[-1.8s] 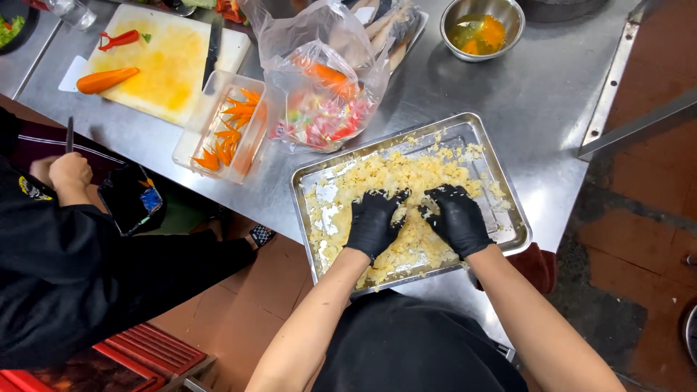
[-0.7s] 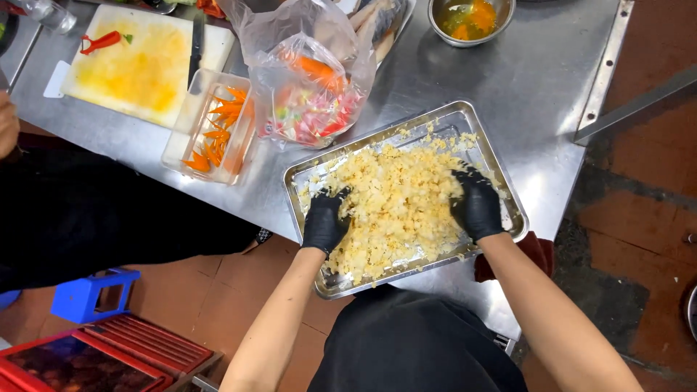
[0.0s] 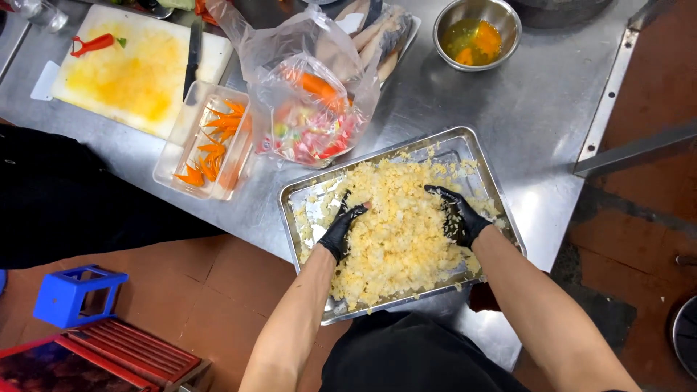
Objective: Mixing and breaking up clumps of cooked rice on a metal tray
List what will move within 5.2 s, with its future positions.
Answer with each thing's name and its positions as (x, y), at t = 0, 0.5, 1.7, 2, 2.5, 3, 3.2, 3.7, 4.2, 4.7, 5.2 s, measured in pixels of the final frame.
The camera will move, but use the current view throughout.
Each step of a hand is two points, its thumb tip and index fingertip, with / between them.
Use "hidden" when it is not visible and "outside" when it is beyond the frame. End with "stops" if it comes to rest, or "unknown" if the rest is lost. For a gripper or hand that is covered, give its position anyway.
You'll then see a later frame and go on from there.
yellow cooked rice: (399, 229) (392, 227) (398, 233) (394, 226) (397, 226) (391, 223) (393, 224) (395, 233) (394, 236) (395, 237) (393, 244)
left hand: (369, 204)/(355, 196) (374, 228)/(358, 193) (383, 223)/(389, 183) (357, 236)/(357, 213) (389, 225)/(382, 207) (343, 208)/(321, 194) (355, 179)/(337, 179) (374, 182)/(367, 168) (346, 243)/(356, 212) (361, 247)/(361, 217) (337, 231)/(349, 212)
right hand: (442, 186)/(429, 193) (431, 200)/(425, 207) (405, 211)/(400, 177) (438, 216)/(434, 194) (405, 221)/(404, 193) (426, 206)/(429, 168) (403, 155)/(408, 153) (390, 178)/(392, 170) (431, 218)/(422, 199) (415, 209)/(410, 185) (427, 210)/(423, 189)

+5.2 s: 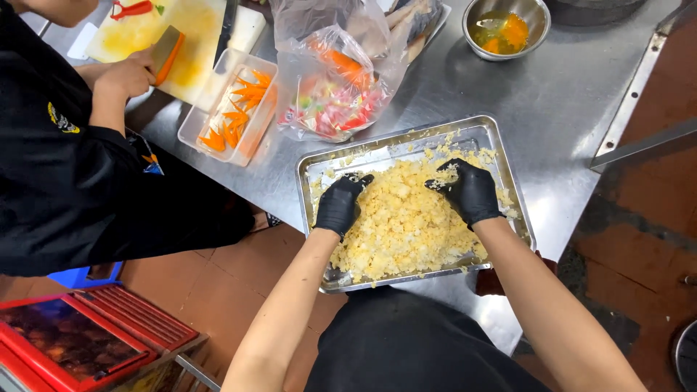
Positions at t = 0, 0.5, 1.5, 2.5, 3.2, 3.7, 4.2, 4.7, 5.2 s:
yellow cooked rice: (405, 218) (414, 217) (412, 197) (410, 193) (417, 186) stops
left hand: (351, 201)/(365, 184) (365, 199)/(376, 174) (377, 260)/(400, 205) (384, 253)/(403, 207) (387, 199)/(398, 168) (392, 179)/(396, 153) (398, 225)/(399, 200) (412, 209)/(411, 182) (369, 215)/(359, 197)
right hand: (441, 187)/(440, 167) (454, 199)/(458, 183) (422, 229)/(423, 190) (420, 219)/(426, 170) (447, 200)/(444, 169) (439, 184)/(429, 142) (444, 203)/(431, 167) (459, 201)/(455, 188) (482, 259)/(485, 254)

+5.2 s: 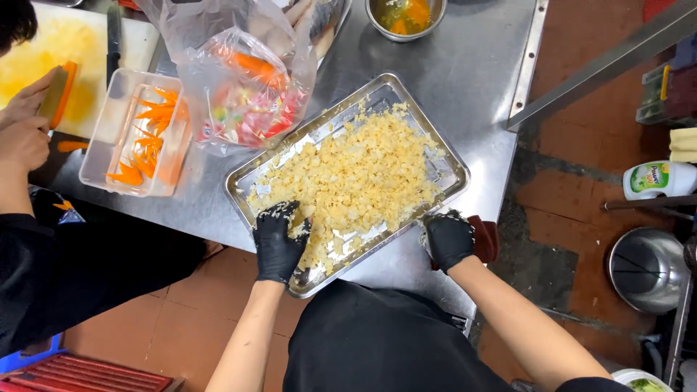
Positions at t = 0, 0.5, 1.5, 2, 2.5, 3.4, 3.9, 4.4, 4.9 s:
yellow cooked rice: (351, 176) (343, 182) (338, 187) (337, 183) (341, 182) (345, 181) (343, 177) stops
left hand: (311, 219)/(296, 204) (276, 230)/(259, 216) (298, 196)/(286, 192) (291, 183)/(281, 176) (306, 191)/(284, 176) (279, 192)/(263, 182) (276, 146)/(290, 157) (314, 154)/(309, 135) (343, 227)/(339, 198)
right hand: (430, 235)/(432, 229) (435, 180)/(439, 167) (365, 164)/(360, 173) (329, 164)/(361, 143) (371, 172)/(391, 124) (409, 151)/(404, 130) (352, 95)/(351, 118) (332, 133)/(327, 122) (386, 218)/(362, 190)

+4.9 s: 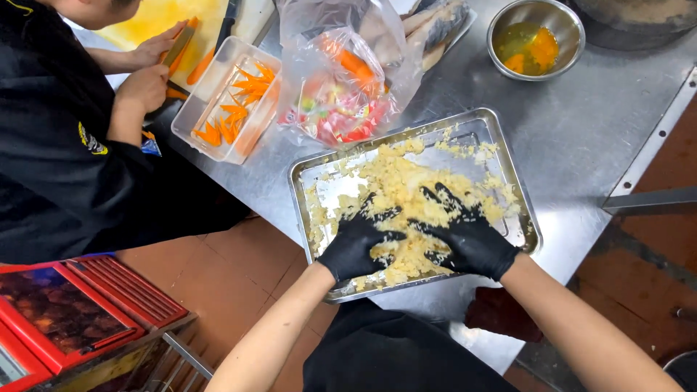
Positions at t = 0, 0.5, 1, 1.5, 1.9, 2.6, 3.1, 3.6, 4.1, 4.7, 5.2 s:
yellow cooked rice: (407, 209) (412, 224) (410, 218) (405, 214) (414, 219) (405, 223) (396, 223) (389, 228) (377, 234) (392, 223) (399, 212)
left hand: (396, 264)/(402, 233) (416, 201)/(389, 166) (428, 198)/(402, 154) (391, 237)/(391, 201) (365, 227)/(372, 208) (358, 236)/(359, 212) (333, 256)/(342, 222) (364, 228)/(359, 200) (330, 258)/(314, 245) (353, 256)/(337, 264) (364, 245)/(356, 254)
right hand: (440, 266)/(424, 229) (425, 210)/(437, 165) (422, 203)/(427, 151) (412, 238)/(404, 197) (472, 202)/(471, 180) (460, 212)/(461, 191) (401, 206)/(400, 177) (422, 207)/(429, 177) (411, 226)/(416, 190) (461, 246)/(456, 251) (451, 243)/(416, 240)

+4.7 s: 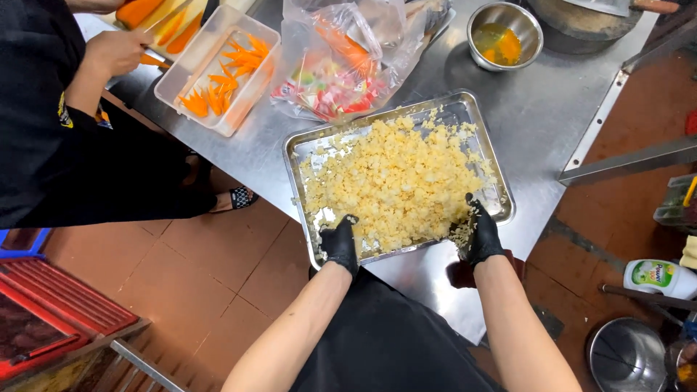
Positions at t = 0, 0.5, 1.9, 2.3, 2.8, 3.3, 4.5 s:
yellow cooked rice: (396, 183) (398, 177) (413, 171) (423, 168) (418, 157) (429, 164) (403, 173)
left hand: (361, 215)/(339, 229) (364, 211)/(351, 224) (397, 173)/(389, 163) (422, 170)/(396, 140) (435, 152)/(409, 125) (425, 163)/(423, 135) (422, 198)/(433, 162)
right hand: (463, 198)/(454, 206) (451, 198)/(415, 202) (453, 176)/(458, 163) (500, 170)/(488, 188) (483, 133)/(481, 135) (462, 160)/(469, 138) (441, 188)/(448, 160)

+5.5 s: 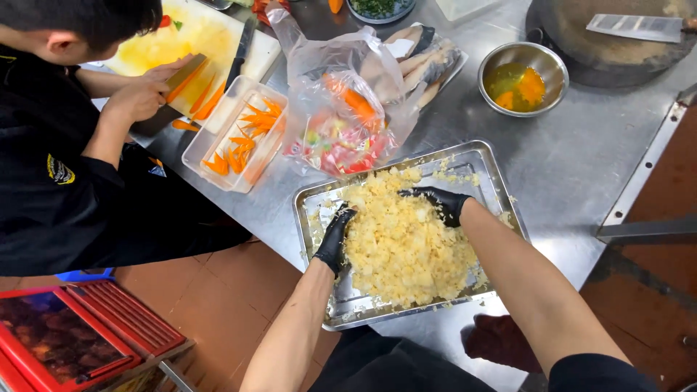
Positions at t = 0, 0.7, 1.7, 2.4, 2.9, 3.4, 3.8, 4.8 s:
left hand: (354, 206)/(346, 203) (385, 270)/(388, 250) (364, 260)/(354, 241) (398, 294)/(407, 259) (359, 257)/(362, 233) (340, 267)/(333, 243) (349, 255)/(339, 241) (365, 246)/(367, 241)
right hand: (410, 174)/(415, 189) (434, 261)/(438, 231) (455, 245)/(468, 224) (455, 264)/(460, 235) (453, 263)/(458, 239) (448, 255)/(454, 239) (444, 248)/(446, 234) (432, 288)/(433, 258)

